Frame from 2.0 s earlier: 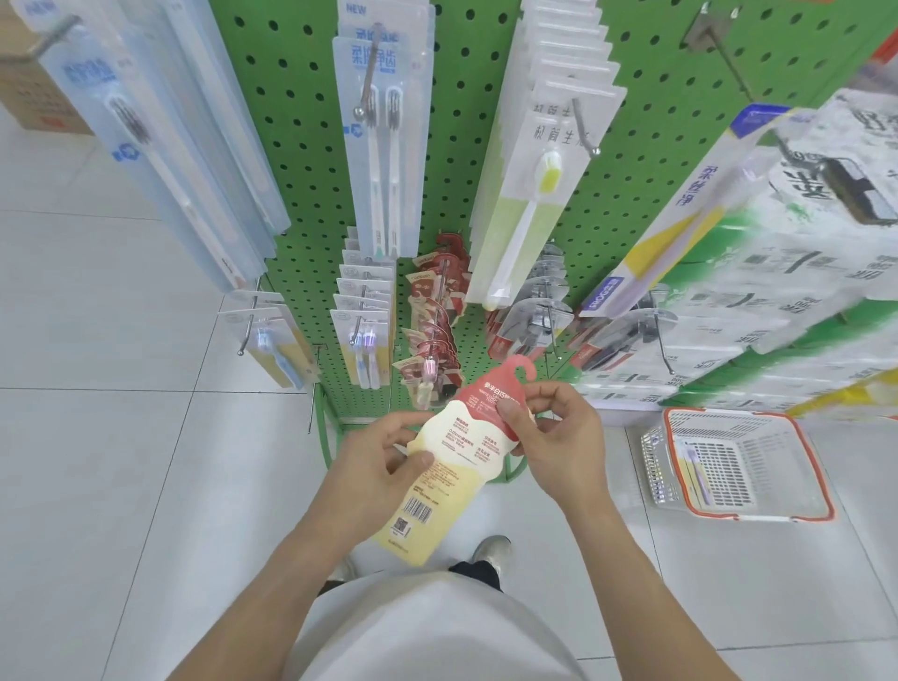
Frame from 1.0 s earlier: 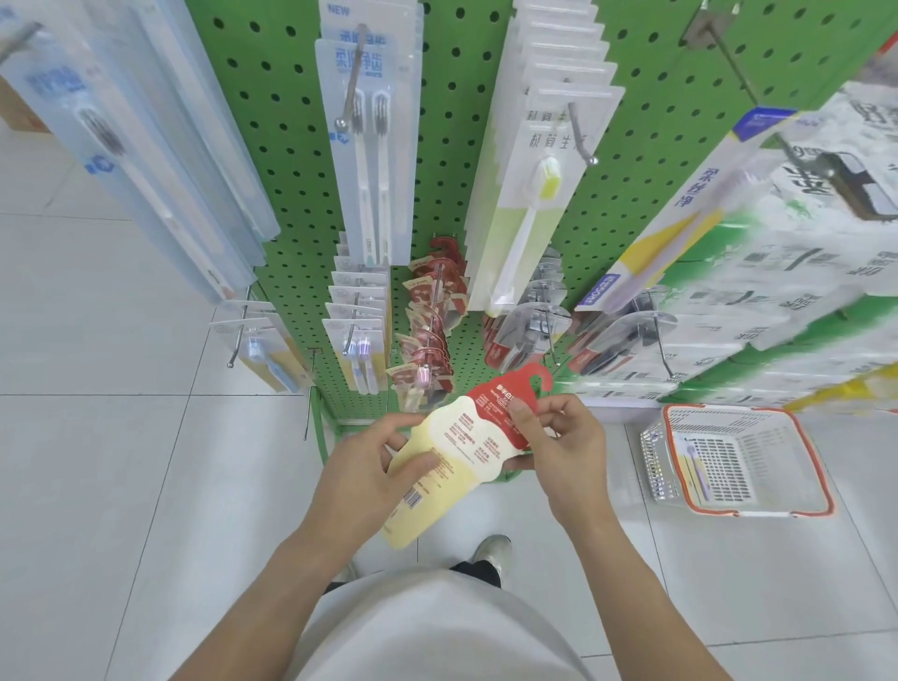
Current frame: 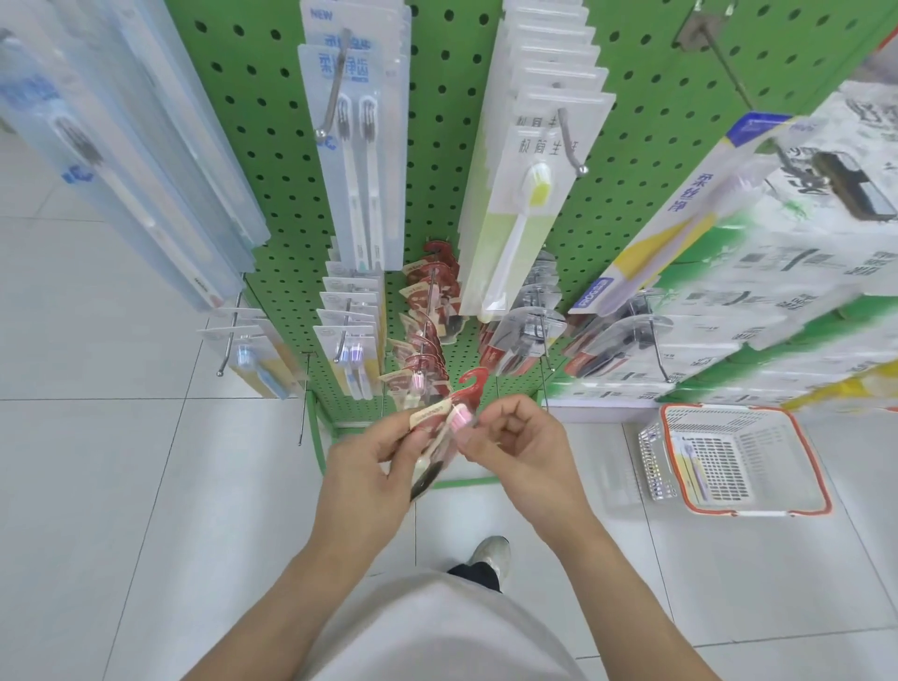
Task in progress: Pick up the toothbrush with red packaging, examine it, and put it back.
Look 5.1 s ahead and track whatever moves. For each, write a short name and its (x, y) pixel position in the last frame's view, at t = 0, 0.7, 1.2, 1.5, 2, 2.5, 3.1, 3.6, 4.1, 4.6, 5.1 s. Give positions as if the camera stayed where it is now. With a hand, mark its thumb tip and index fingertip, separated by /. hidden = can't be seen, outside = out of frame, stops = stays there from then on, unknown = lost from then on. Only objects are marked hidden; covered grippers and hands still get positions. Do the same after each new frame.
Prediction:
red and yellow toothbrush pack: (439, 440) (426, 470) (425, 455) (427, 446) (435, 415) (431, 398) (420, 405) (422, 409) (426, 401) (429, 412) (432, 403)
red and yellow toothbrush pack: hidden hidden hidden hidden hidden hidden hidden hidden hidden (451, 340) (471, 380)
left hand: (420, 432)/(443, 409) (396, 430)/(413, 378) (399, 422)/(415, 374) (396, 404)/(409, 365) (433, 359)/(413, 350) (434, 351)/(423, 338) (429, 350)/(418, 338) stops
right hand: (453, 435)/(478, 422) (436, 421)/(443, 375) (433, 419)/(439, 369) (434, 414)/(440, 364) (434, 417)/(437, 368) (470, 331)/(454, 326) (447, 340)/(458, 319) (445, 342)/(460, 321) (435, 335)/(438, 325) (447, 340)/(450, 334) (475, 398)/(477, 395)

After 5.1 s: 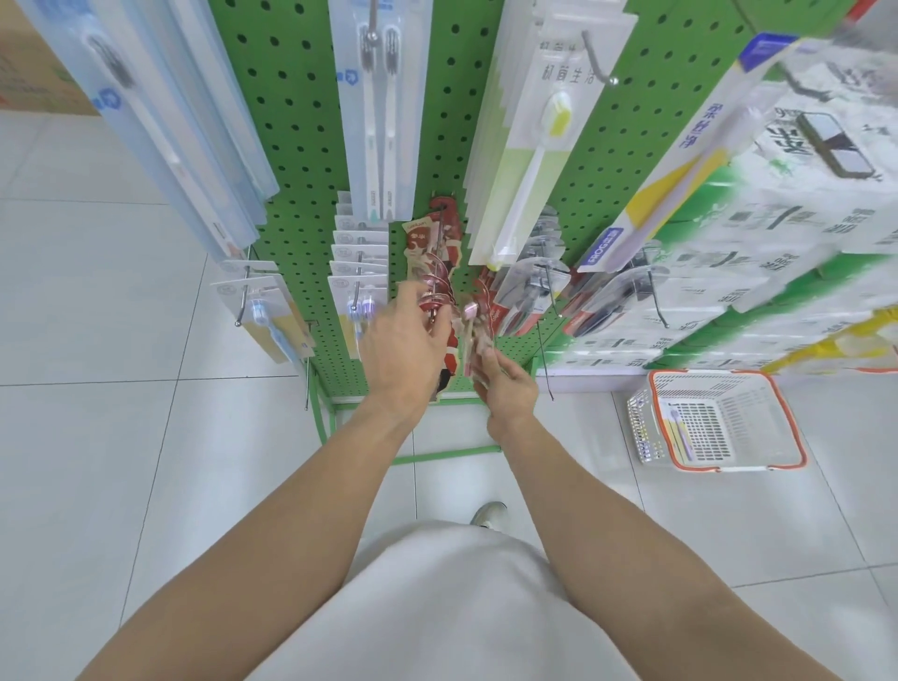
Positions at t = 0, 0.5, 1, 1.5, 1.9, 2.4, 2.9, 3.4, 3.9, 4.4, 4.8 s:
red and yellow toothbrush pack: (476, 337) (504, 384) (472, 386) (466, 404) (465, 397) (468, 389) (459, 389) (477, 370) (459, 411) (470, 403) (467, 409)
left hand: (447, 301)/(424, 289) (453, 349)/(434, 337) (451, 368)/(452, 360) (445, 389)/(454, 382) (440, 429)/(447, 434) (440, 438)/(452, 436) (434, 420)/(441, 385) (447, 433)/(471, 392) (443, 432)/(434, 405) (452, 422)/(445, 408) (454, 419)/(452, 400)
right hand: (481, 353)/(482, 351) (526, 399)/(516, 399) (500, 388)/(488, 399) (489, 380)/(485, 378) (495, 372)/(486, 372) (501, 365)/(493, 364) (480, 391)/(496, 377) (494, 361)/(482, 350) (479, 380)/(499, 323) (485, 382)/(501, 312) (508, 342)/(499, 317)

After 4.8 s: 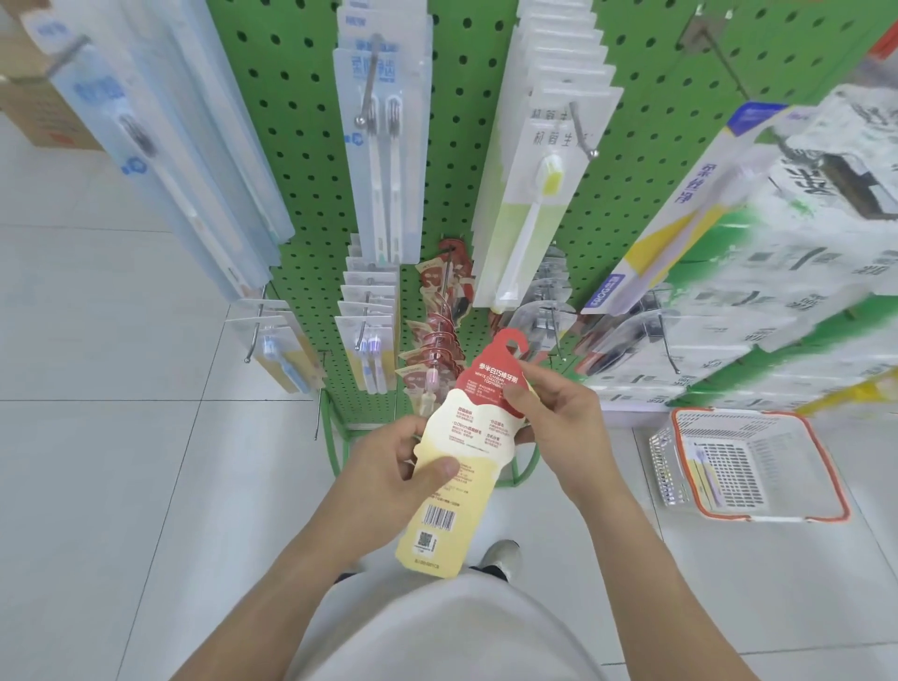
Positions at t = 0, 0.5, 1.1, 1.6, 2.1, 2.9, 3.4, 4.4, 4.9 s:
red and yellow toothbrush pack: (464, 454) (463, 444) (464, 430) (448, 444) (427, 409) (430, 454) (425, 421) (438, 385) (437, 389)
left hand: (451, 464)/(449, 444) (442, 443)/(445, 435) (424, 436)/(433, 419) (446, 402)/(428, 379) (439, 399)/(448, 353) (410, 421)/(418, 393) (393, 399)/(401, 365) (432, 378)/(434, 341) (431, 371)/(436, 349)
right hand: (509, 386)/(500, 361) (502, 382)/(499, 353) (480, 419)/(507, 348) (461, 396)/(472, 348) (430, 386)/(442, 341) (429, 401)/(446, 375) (422, 398)/(437, 360) (431, 384)/(448, 339) (439, 375)/(448, 339)

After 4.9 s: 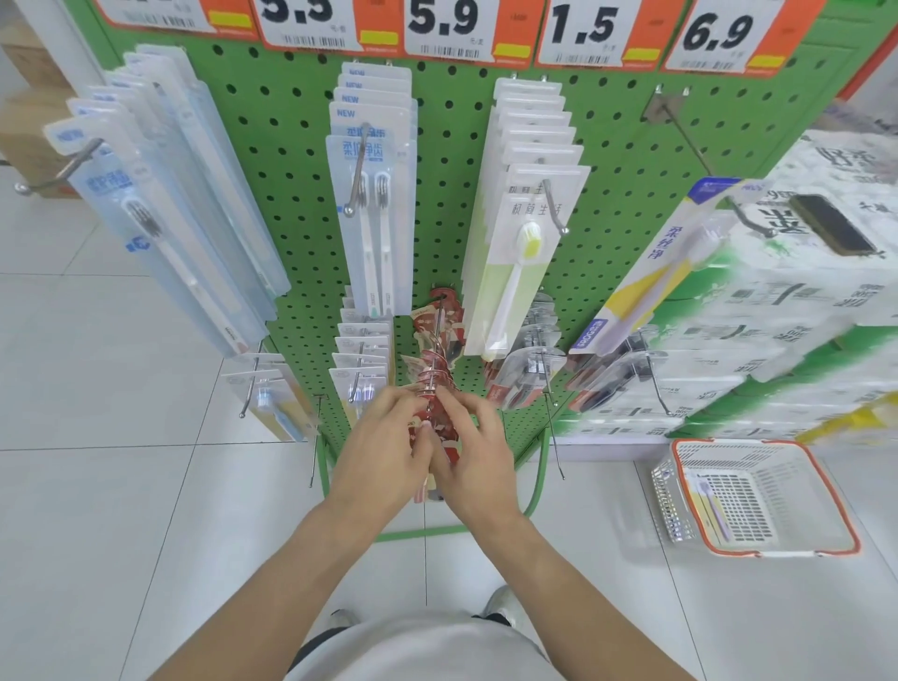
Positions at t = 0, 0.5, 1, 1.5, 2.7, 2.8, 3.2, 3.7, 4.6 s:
red and yellow toothbrush pack: hidden hidden hidden hidden (467, 375) (469, 382) (470, 401) (469, 426) (491, 462)
left hand: (424, 421)/(429, 398) (438, 318)/(443, 293) (447, 325)/(449, 293) (441, 315)/(441, 304) (452, 343)/(462, 339) (455, 345)/(462, 341) (467, 367)/(472, 361) (452, 408)/(440, 378) (451, 417)/(461, 392)
right hand: (432, 423)/(441, 387) (442, 412)/(439, 383) (441, 410)/(435, 385) (443, 408)/(434, 387) (461, 403)/(451, 390) (482, 397)/(477, 387) (470, 394)/(473, 393) (479, 405)/(479, 414) (511, 426)/(509, 424)

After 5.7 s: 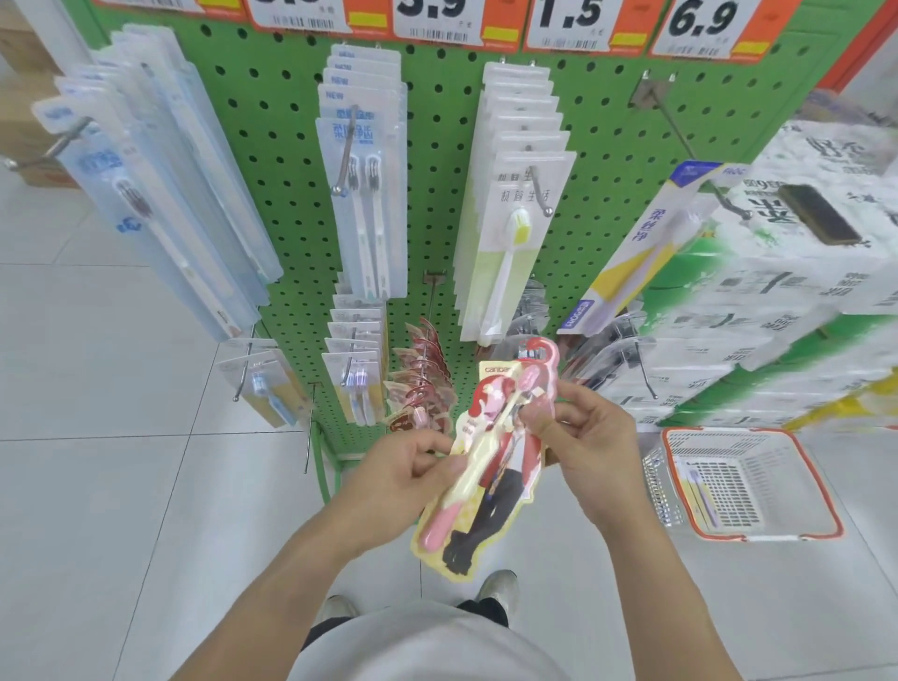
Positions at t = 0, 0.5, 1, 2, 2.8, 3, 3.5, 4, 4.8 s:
red and yellow toothbrush pack: (487, 461) (485, 463) (494, 425) (477, 461) (467, 466) (446, 477) (434, 488) (432, 489) (429, 475)
left hand: (466, 453)/(466, 453) (453, 463)/(455, 463) (469, 485)/(492, 451) (431, 468)/(447, 422) (448, 462)/(444, 440) (455, 450)/(451, 429) (447, 426)/(441, 411) (450, 419)/(427, 423) (415, 412)/(403, 421)
right hand: (523, 411)/(529, 385) (515, 427)/(525, 390) (511, 423)/(513, 391) (489, 462)/(530, 386) (480, 453)/(509, 389) (457, 456)/(481, 389) (442, 468)/(454, 387) (442, 469)/(456, 429) (447, 495)/(437, 461)

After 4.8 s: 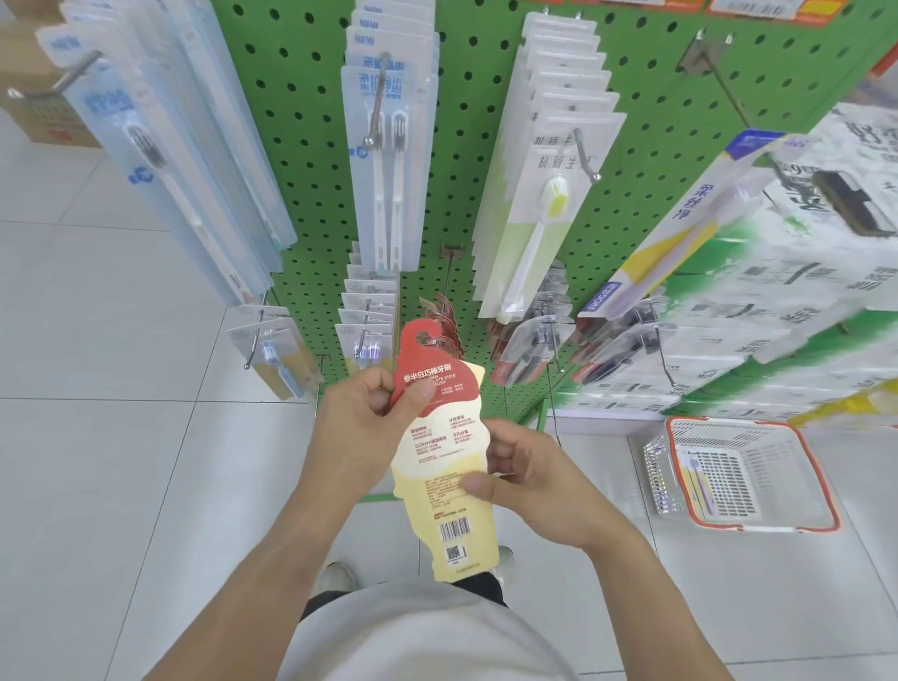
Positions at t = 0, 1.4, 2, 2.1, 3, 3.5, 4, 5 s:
red and yellow toothbrush pack: (443, 452) (448, 460) (445, 443) (440, 437) (436, 418) (434, 410) (441, 417) (435, 411)
left hand: (432, 388)/(419, 397) (423, 415)/(432, 380) (421, 409)/(429, 380) (417, 407)/(426, 380) (418, 399)/(424, 378) (414, 402)/(421, 370) (439, 389)/(434, 358) (430, 388)/(419, 378)
right hand: (461, 473)/(451, 438) (451, 422)/(453, 377) (458, 405)/(448, 372) (454, 402)/(447, 375) (452, 395)/(451, 381) (447, 389)/(445, 382) (453, 390)/(456, 388) (448, 376)/(445, 379)

